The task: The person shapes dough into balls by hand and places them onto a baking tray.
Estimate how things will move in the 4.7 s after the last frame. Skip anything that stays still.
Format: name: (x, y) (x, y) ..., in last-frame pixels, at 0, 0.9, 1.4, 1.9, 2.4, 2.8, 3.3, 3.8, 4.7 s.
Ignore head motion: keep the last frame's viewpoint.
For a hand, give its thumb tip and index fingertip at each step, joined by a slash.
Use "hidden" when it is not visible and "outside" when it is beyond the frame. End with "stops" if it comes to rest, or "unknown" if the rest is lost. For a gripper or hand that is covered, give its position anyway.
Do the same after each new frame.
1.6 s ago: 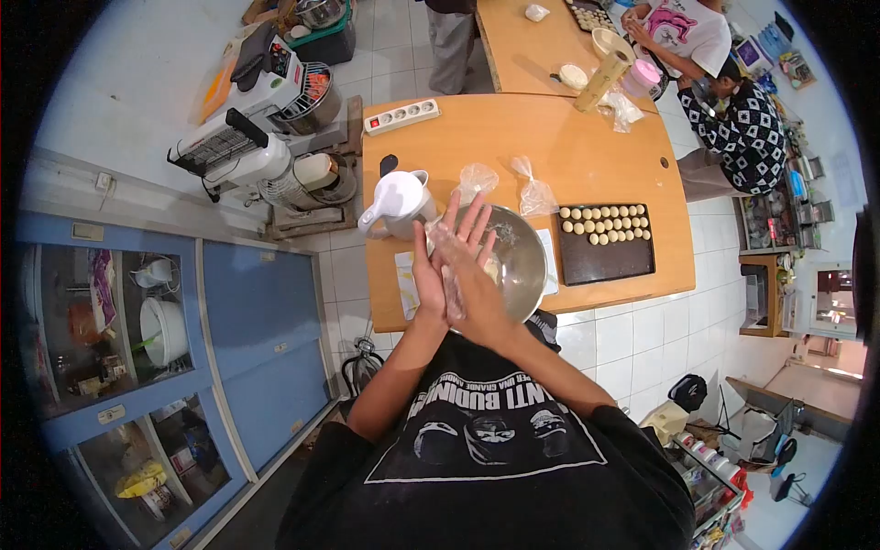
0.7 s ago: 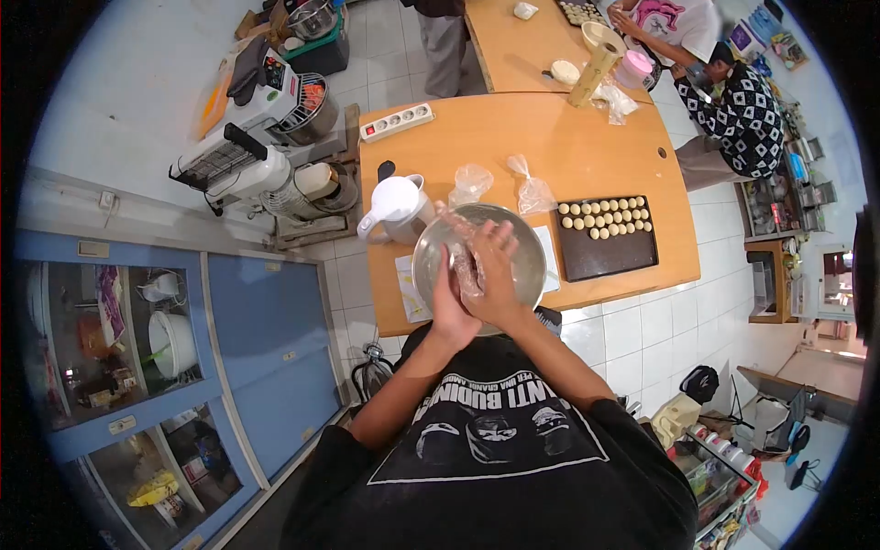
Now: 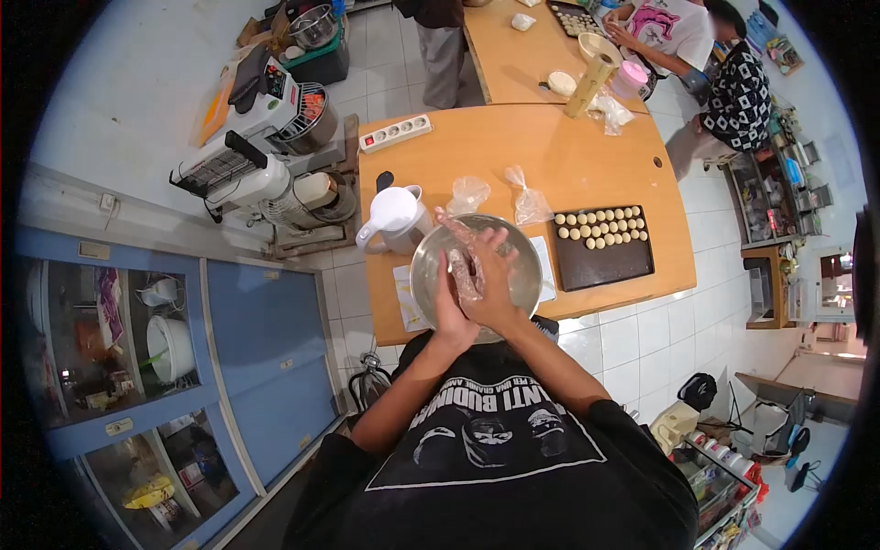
small dough ball: hidden hidden hidden hidden hidden (437, 297) (439, 285) (450, 283) (515, 274)
left hand: (432, 249)/(486, 226) (395, 248)/(444, 216) (439, 264)/(502, 247) (425, 250)/(476, 229) (427, 256)/(473, 231) (407, 247)/(445, 220) (413, 246)/(449, 218) (422, 249)/(466, 228) (508, 273)/(509, 265)
right hand: (451, 265)/(457, 230) (439, 302)/(422, 271) (439, 301)/(421, 265) (452, 286)/(451, 250) (445, 310)/(432, 276) (450, 300)/(454, 248) (455, 305)/(448, 273) (451, 300)/(451, 272) (516, 291)/(520, 262)

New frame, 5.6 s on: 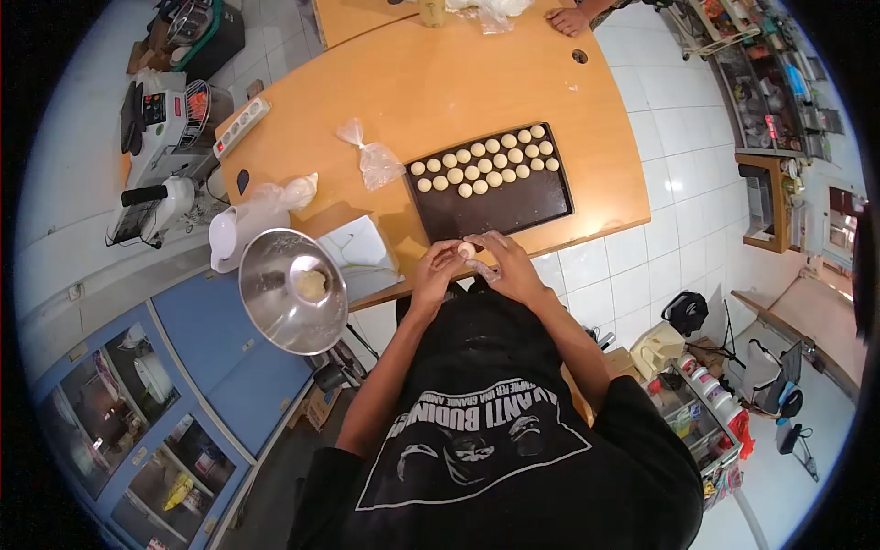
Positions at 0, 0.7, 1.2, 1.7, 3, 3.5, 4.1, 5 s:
small dough ball: (466, 250) (454, 200) (449, 194) stops
large lump of dough: (312, 285) (312, 285) (312, 285) (312, 285) (312, 285) (300, 292) (293, 283) (276, 297)
left hand: (464, 255)/(462, 245) (454, 206)/(450, 197) (452, 202)/(446, 195) (446, 205)/(438, 199) (270, 301)/(264, 285) (317, 308)/(297, 272) (317, 293)/(301, 269) (329, 293)/(308, 262)
right hand: (477, 267)/(471, 237) (463, 209)/(458, 191) (459, 203)/(454, 188) (457, 203)/(455, 188) (304, 301)/(285, 282) (309, 289)/(300, 268) (315, 291)/(305, 270) (312, 310)/(297, 294)

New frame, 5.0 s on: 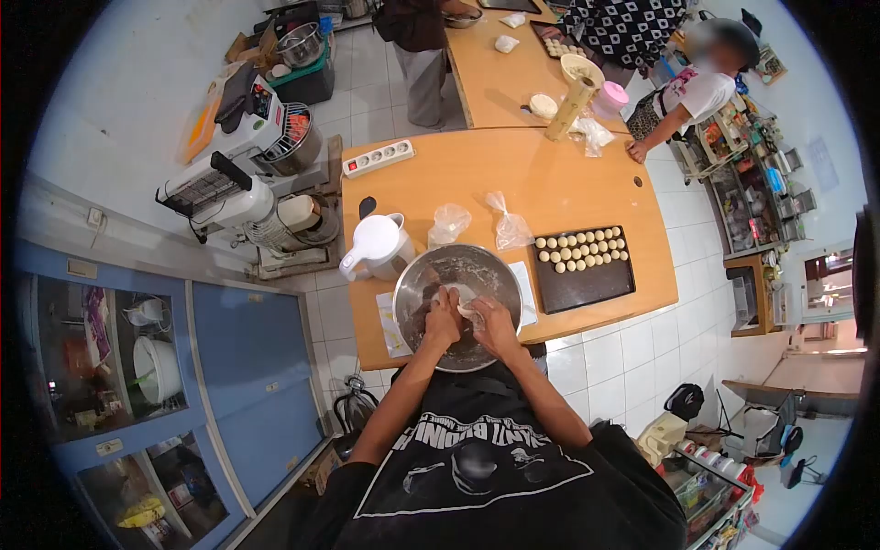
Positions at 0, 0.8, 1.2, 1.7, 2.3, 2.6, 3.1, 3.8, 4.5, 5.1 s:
small dough ball: hidden hidden hidden (476, 284) (450, 301) (456, 299) (466, 296) (480, 292) (424, 290) (450, 295)
left hand: (462, 326)/(452, 293) (465, 320)/(475, 297) (464, 320)/(472, 297) (467, 302)/(461, 280) (420, 260)/(451, 249) (457, 307)/(453, 279) (459, 313)/(467, 297) (454, 313)/(459, 289) (383, 247)/(439, 223) (434, 267)/(471, 253)
right hand: (478, 325)/(469, 307) (478, 320)/(475, 304) (479, 319)/(476, 303) (479, 295)/(472, 276) (447, 301)/(442, 265) (476, 311)/(476, 291) (476, 314)/(472, 298) (484, 295)/(480, 286) (426, 332)/(420, 294) (441, 292)/(460, 235)

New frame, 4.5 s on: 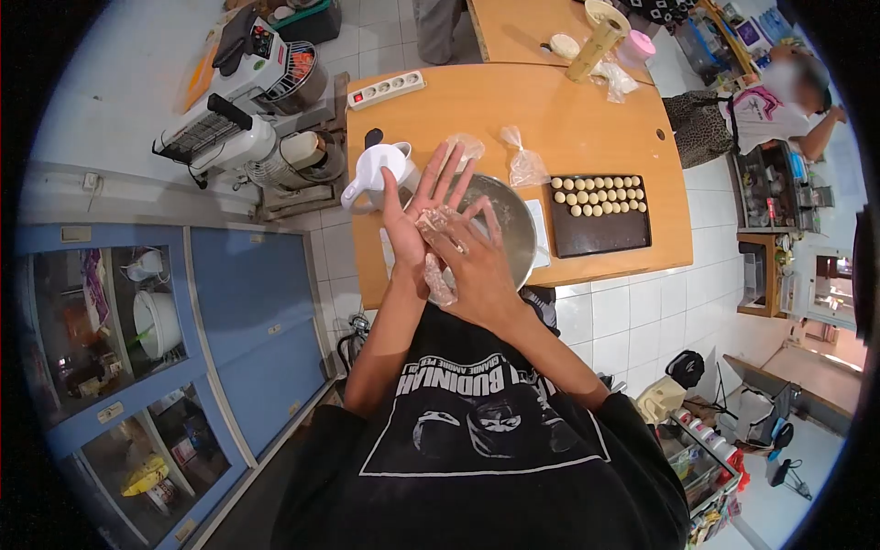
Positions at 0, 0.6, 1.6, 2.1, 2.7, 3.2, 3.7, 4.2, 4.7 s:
small dough ball: (429, 220) (459, 227) hidden hidden (487, 224) (477, 224) (469, 224) (460, 224) (471, 229)
left hand: (384, 171)/(448, 147) (442, 195)/(483, 183) (475, 233)/(451, 133) (392, 186)/(433, 102) (374, 266)/(417, 97) (484, 284)/(480, 134) (461, 263)/(450, 122) (353, 217)/(391, 107) (433, 298)/(455, 140)
right hand: (430, 267)/(425, 224) (449, 222)/(473, 160) (499, 200)/(487, 140) (479, 202)/(472, 131) (491, 179)/(483, 108) (520, 175)/(496, 125) (507, 205)/(497, 143) (477, 206)/(467, 137) (512, 208)/(485, 118)

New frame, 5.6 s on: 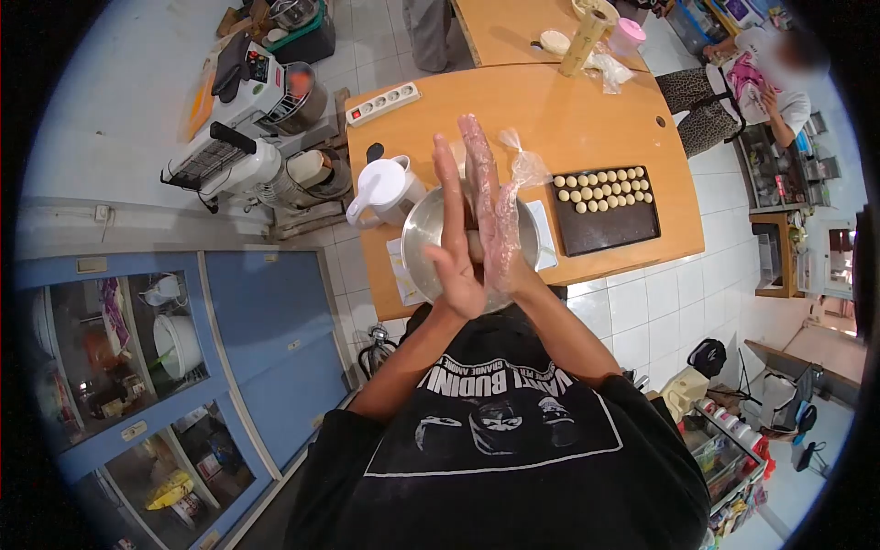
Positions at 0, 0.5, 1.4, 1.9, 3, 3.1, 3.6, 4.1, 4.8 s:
small dough ball: (476, 246) (468, 250) (455, 255) (446, 244) (423, 232) (427, 231) (451, 239) (430, 237) (432, 211)
left hand: (437, 256)/(432, 150) (428, 255)/(428, 139) (416, 256)/(427, 145) unknown
right hand: (503, 183)/(476, 124) (486, 229)/(471, 164) (475, 218)/(454, 154) (449, 228)/(441, 173) (423, 195)/(409, 153) (426, 198)/(413, 151) (447, 197)/(429, 150) (434, 220)/(410, 162) unknown

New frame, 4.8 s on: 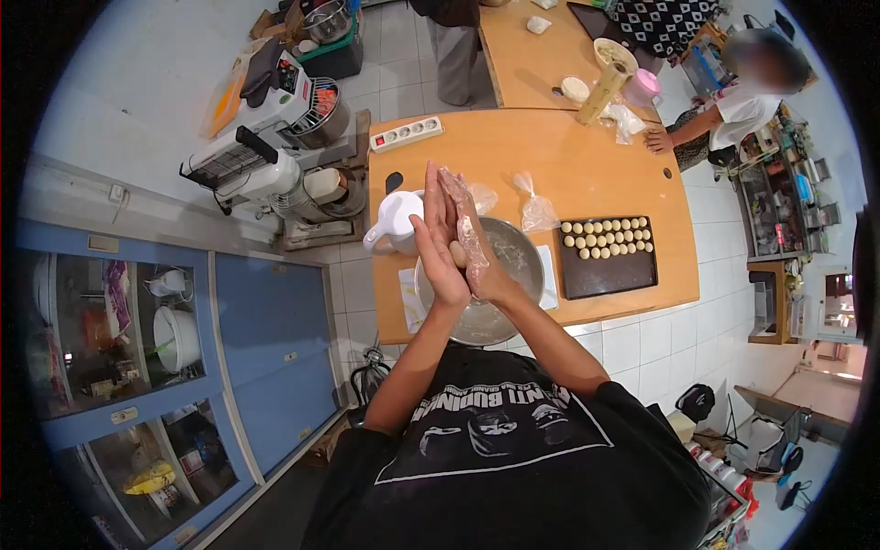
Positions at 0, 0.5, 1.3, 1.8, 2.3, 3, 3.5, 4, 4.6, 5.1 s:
small dough ball: (458, 253) (483, 273) hidden hidden hidden (451, 244) (454, 249) (452, 248) (449, 247) (464, 260)
left hand: (407, 217)/(433, 169) (450, 236)/(467, 188) (463, 248)/(476, 200) (463, 252)/(471, 190) (434, 220)/(448, 184) (402, 201)/(430, 160) (407, 208)/(436, 168) (419, 209)/(427, 164) (411, 204)/(425, 161) (422, 220)/(435, 173)

